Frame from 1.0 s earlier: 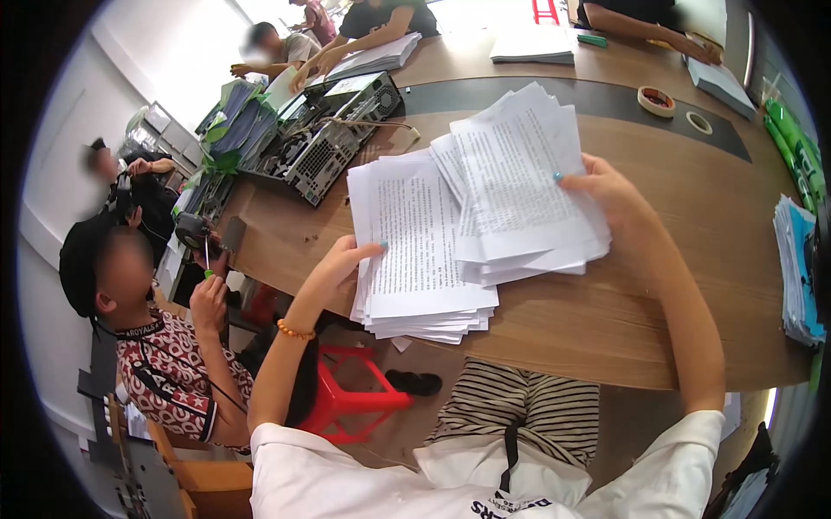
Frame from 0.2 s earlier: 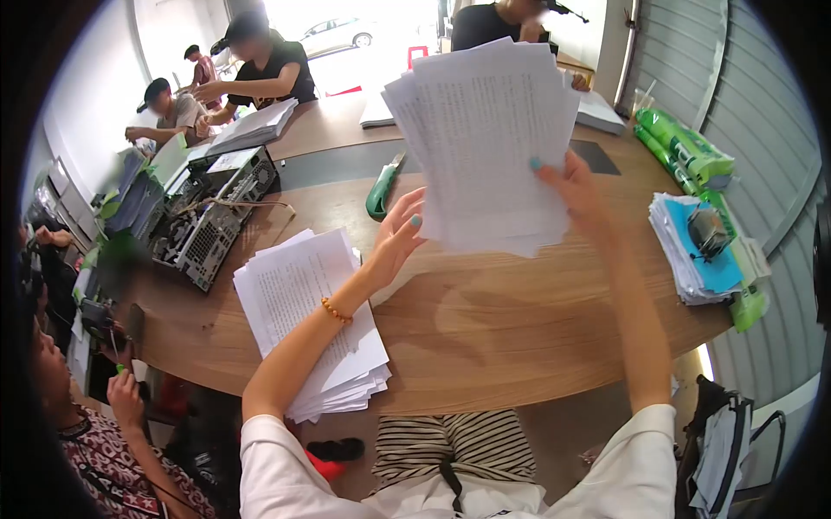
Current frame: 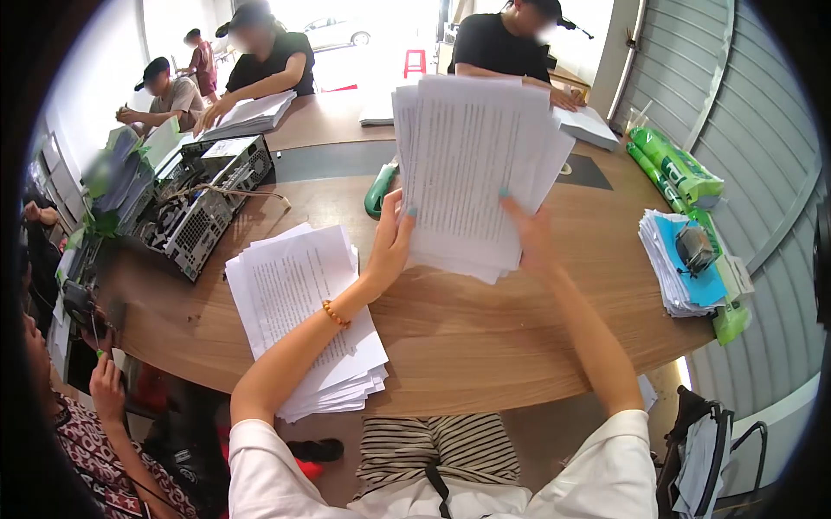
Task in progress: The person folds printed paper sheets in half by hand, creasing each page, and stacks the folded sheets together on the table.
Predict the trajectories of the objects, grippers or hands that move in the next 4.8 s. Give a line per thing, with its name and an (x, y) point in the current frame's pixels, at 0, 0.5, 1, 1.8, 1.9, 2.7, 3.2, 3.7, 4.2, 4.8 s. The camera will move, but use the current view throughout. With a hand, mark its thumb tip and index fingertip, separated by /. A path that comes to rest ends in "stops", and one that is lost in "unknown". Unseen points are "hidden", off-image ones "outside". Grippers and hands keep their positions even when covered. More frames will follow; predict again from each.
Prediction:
stack of printed paper sheets: (475, 175) (455, 185) (452, 199) (427, 171) (431, 176) (450, 209) (454, 206) (463, 218) (475, 191) (475, 275)
left hand: (419, 213)/(410, 190) (414, 213)/(384, 179) (405, 226)/(390, 194) (396, 196)/(372, 166) (401, 201)/(373, 166) (407, 216)/(401, 204) (419, 219)/(414, 194) (426, 233)/(419, 212) (421, 218)/(416, 208) (415, 235)/(424, 227)
right hand: (502, 193)/(502, 180) (479, 197)/(484, 170) (479, 226)/(486, 199) (468, 229)/(467, 208) (469, 233)/(471, 211) (473, 237)/(470, 227) (472, 234)/(469, 224) (478, 231)/(477, 222) (480, 222)/(477, 216) (582, 265)/(554, 268)

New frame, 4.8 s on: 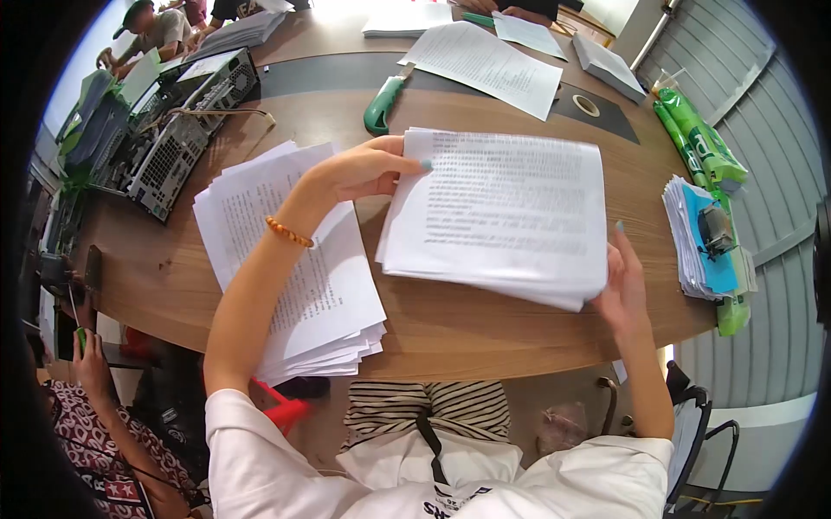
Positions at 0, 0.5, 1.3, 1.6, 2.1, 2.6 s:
stack of printed paper sheets: (496, 214) (475, 252) (466, 228) stops
left hand: (429, 159)/(439, 151) (431, 182)/(444, 151) (473, 252)/(487, 194) (467, 248)/(494, 197) (462, 246)/(512, 229) (474, 305)/(525, 230)
right hand: (620, 224)/(585, 220) (578, 256)/(550, 273) (549, 342)/(539, 328) (522, 308)/(555, 230) (521, 300)/(544, 252) (538, 276)/(553, 229)

